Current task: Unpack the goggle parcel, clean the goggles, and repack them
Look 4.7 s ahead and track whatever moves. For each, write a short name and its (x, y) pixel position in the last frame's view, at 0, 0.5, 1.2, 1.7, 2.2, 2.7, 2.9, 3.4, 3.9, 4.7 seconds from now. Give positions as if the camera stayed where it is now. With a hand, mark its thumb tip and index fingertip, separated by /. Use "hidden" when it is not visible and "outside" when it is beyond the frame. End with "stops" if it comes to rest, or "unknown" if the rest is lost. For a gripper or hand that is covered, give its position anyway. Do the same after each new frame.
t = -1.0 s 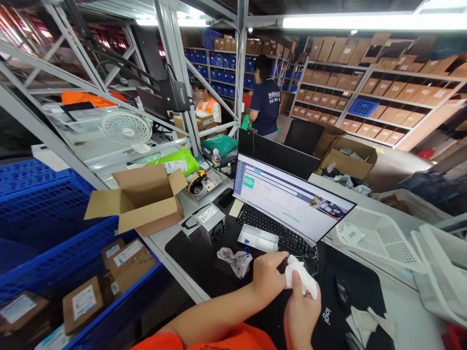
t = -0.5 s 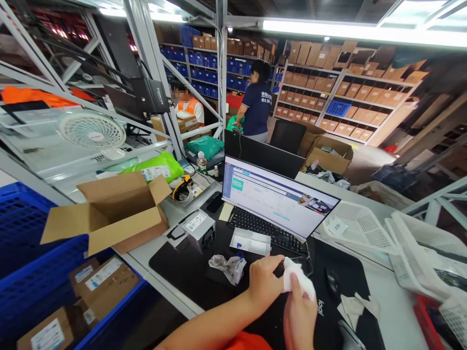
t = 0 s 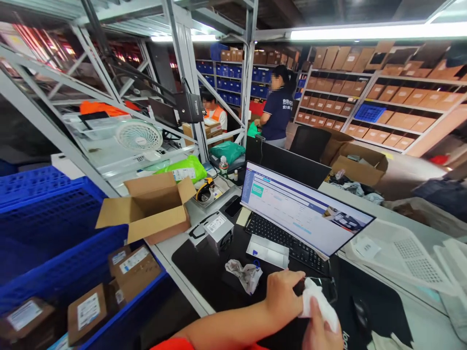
dark tinted goggles: (320, 286) (325, 293) (336, 312) (345, 322) (346, 317) (325, 321) (323, 309) (321, 316) (325, 323) (307, 292)
white cleaning wipe: (320, 304) (334, 311) (355, 333) (338, 340) (342, 335) (344, 341) (323, 328) (320, 335) (321, 341) outside
left hand: (306, 293)/(308, 277) (316, 302)/(316, 280) (325, 322)/(330, 305) (326, 335)/(326, 313) (324, 331)/(326, 307) (313, 333)/(316, 302) (309, 328)/(308, 296) (308, 328)/(307, 296) (307, 333)/(309, 306) (294, 290)/(301, 277)
right hand: (317, 295)/(317, 295) (335, 305)/(332, 308) (355, 325)/(349, 320) (337, 342)/(332, 329) (346, 336)/(337, 323) (342, 333)/(337, 326) (322, 333)/(323, 327) (316, 332)/(321, 335) (318, 337)/(324, 339) outside

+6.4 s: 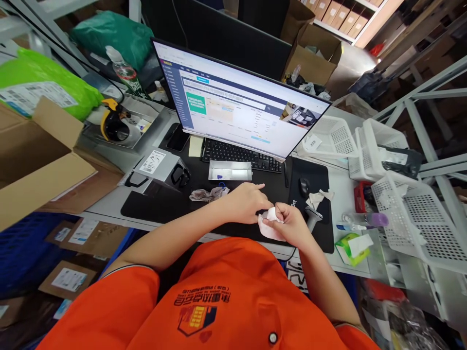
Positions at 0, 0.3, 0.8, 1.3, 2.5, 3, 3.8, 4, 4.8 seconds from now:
dark tinted goggles: (266, 213) (261, 214) (261, 190) (263, 195) (263, 194) (259, 196) (236, 186) (233, 185) (245, 192)
white cleaning wipe: (271, 224) (272, 225) (272, 215) (260, 214) (265, 204) (281, 209) (263, 213) (259, 187) (307, 231)
left hand: (259, 213)/(265, 214) (252, 207)/(265, 205) (248, 203)/(263, 177) (254, 216)/(258, 204) (254, 207)/(258, 203) (247, 206)/(248, 206) (241, 196)/(238, 190) (238, 193)/(234, 187) (247, 185)/(239, 182)
right hand: (263, 221)/(283, 220) (265, 230)/(283, 223) (269, 209)/(285, 215) (255, 218)/(267, 228) (261, 200)/(266, 203) (284, 201)/(282, 201) (262, 215)/(258, 213) (256, 195)/(249, 191) (308, 233)/(310, 229)

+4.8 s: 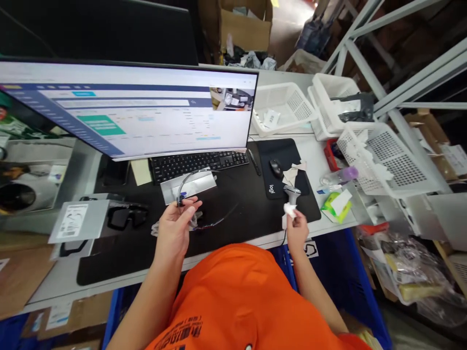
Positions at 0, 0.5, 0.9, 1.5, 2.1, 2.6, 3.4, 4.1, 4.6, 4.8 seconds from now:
dark tinted goggles: (198, 214) (206, 214) (217, 198) (245, 213) (247, 229) (247, 229) (253, 207) (232, 213) (232, 218) (234, 231)
white cleaning wipe: (290, 213) (309, 196) (314, 200) stops
grey drawstring pouch with blue cord: (165, 227) (165, 227) (165, 227) (165, 227) (165, 227) (165, 227) (165, 227) (168, 225) (198, 228) (200, 225)
left hand: (196, 206)/(189, 204) (203, 207)/(198, 204) (230, 208)/(219, 205) (225, 226)/(221, 209) (216, 231)/(224, 230) (222, 238)/(230, 233) (194, 237)/(191, 236) (168, 227)/(174, 230) (198, 224)/(200, 234) (202, 225)/(205, 234)
right hand: (290, 216)/(292, 210) (310, 195)/(305, 191) (240, 225)/(233, 219) (273, 212)/(267, 208) (263, 213)/(259, 212) (249, 225)/(249, 223) (263, 215)/(267, 216) (250, 224)/(248, 224) (252, 234)/(246, 235) (253, 239)/(247, 239)

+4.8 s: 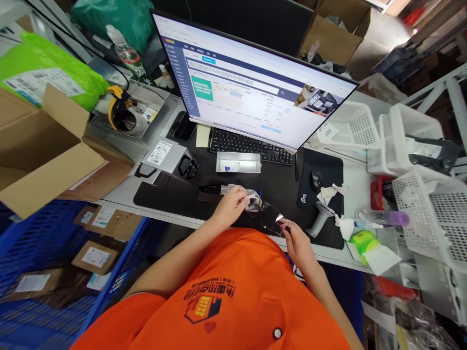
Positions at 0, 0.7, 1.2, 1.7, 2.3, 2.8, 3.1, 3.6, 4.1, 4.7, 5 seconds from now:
dark tinted goggles: (269, 216) (265, 218) (263, 216) (270, 216) (289, 217) (291, 203) (271, 205) (267, 203) (258, 208) (251, 207) (253, 205)
grey drawstring pouch with blue cord: (245, 197) (246, 196) (242, 196) (252, 198) (247, 192) (236, 170) (237, 190) (237, 191) (235, 187) stops
left hand: (248, 198)/(246, 207) (248, 202)/(246, 210) (254, 199)/(257, 198) (252, 182)/(255, 183) (264, 202)/(260, 198) (221, 169)/(233, 165) (230, 191)/(239, 190) (244, 198)/(243, 200) (244, 196)/(243, 200) (240, 195)/(239, 199) (244, 201)/(244, 203)
right hand: (285, 231)/(279, 228) (283, 230)/(271, 224) (280, 227)/(267, 217) (291, 227)/(286, 222) (297, 232)/(294, 229) (306, 225)/(301, 220) (288, 225)/(282, 220) (278, 221)/(272, 216) (268, 220)/(263, 215) (264, 217)/(257, 213) (261, 211)/(256, 209)

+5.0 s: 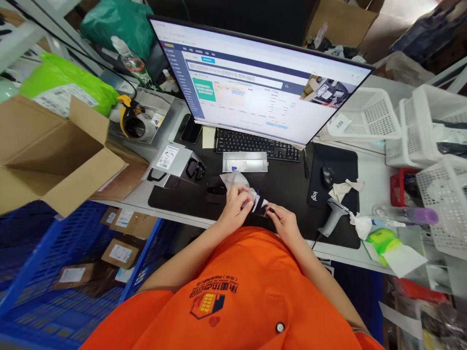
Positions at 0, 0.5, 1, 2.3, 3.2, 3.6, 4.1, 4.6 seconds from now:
dark tinted goggles: (260, 205) (264, 195) (259, 196) hidden hidden hidden hidden hidden
grey drawstring pouch with blue cord: (239, 185) (241, 184) (238, 187) (242, 190) (234, 195) (240, 198) (255, 217) (269, 212)
left hand: (251, 201)/(251, 204) (250, 206)/(242, 211) (247, 203)/(248, 211) (249, 205)/(242, 196) (245, 211)/(247, 213) (245, 221)/(246, 224) (238, 220)/(237, 225) (261, 227)/(257, 229)
right hand: (269, 211)/(264, 209) (268, 206)/(262, 204) (263, 205)/(258, 205) (258, 201)/(250, 195) (256, 202)/(253, 203) (257, 209)/(254, 208) (298, 196)/(301, 199) (292, 212)/(299, 198)

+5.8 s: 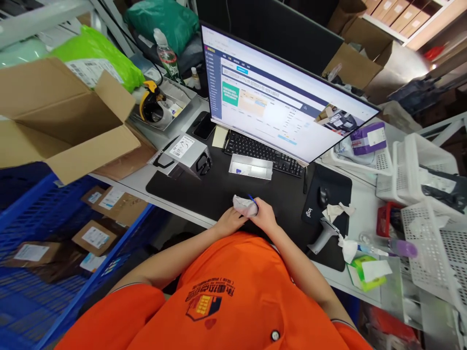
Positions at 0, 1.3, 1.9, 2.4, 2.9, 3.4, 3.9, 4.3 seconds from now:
grey drawstring pouch with blue cord: (245, 206) (255, 211) (255, 215) hidden hidden hidden hidden hidden
black zippered goggle case: (244, 220) (250, 219) (253, 216) (248, 213) (247, 214) (246, 207) (255, 217) (260, 214)
left hand: (246, 221)/(249, 218) (243, 223)/(246, 198) (240, 222)/(245, 216) (231, 213)/(235, 203) (237, 206)/(232, 212) (266, 222)/(261, 227) (250, 216)/(257, 205) (250, 222)/(260, 201)
right hand: (249, 212)/(252, 206) (254, 231)/(254, 212) (257, 230)/(262, 209) (259, 225)/(259, 203) (258, 225)/(256, 204) (252, 221)/(251, 202) (273, 219)/(268, 211) (287, 221)/(277, 215)

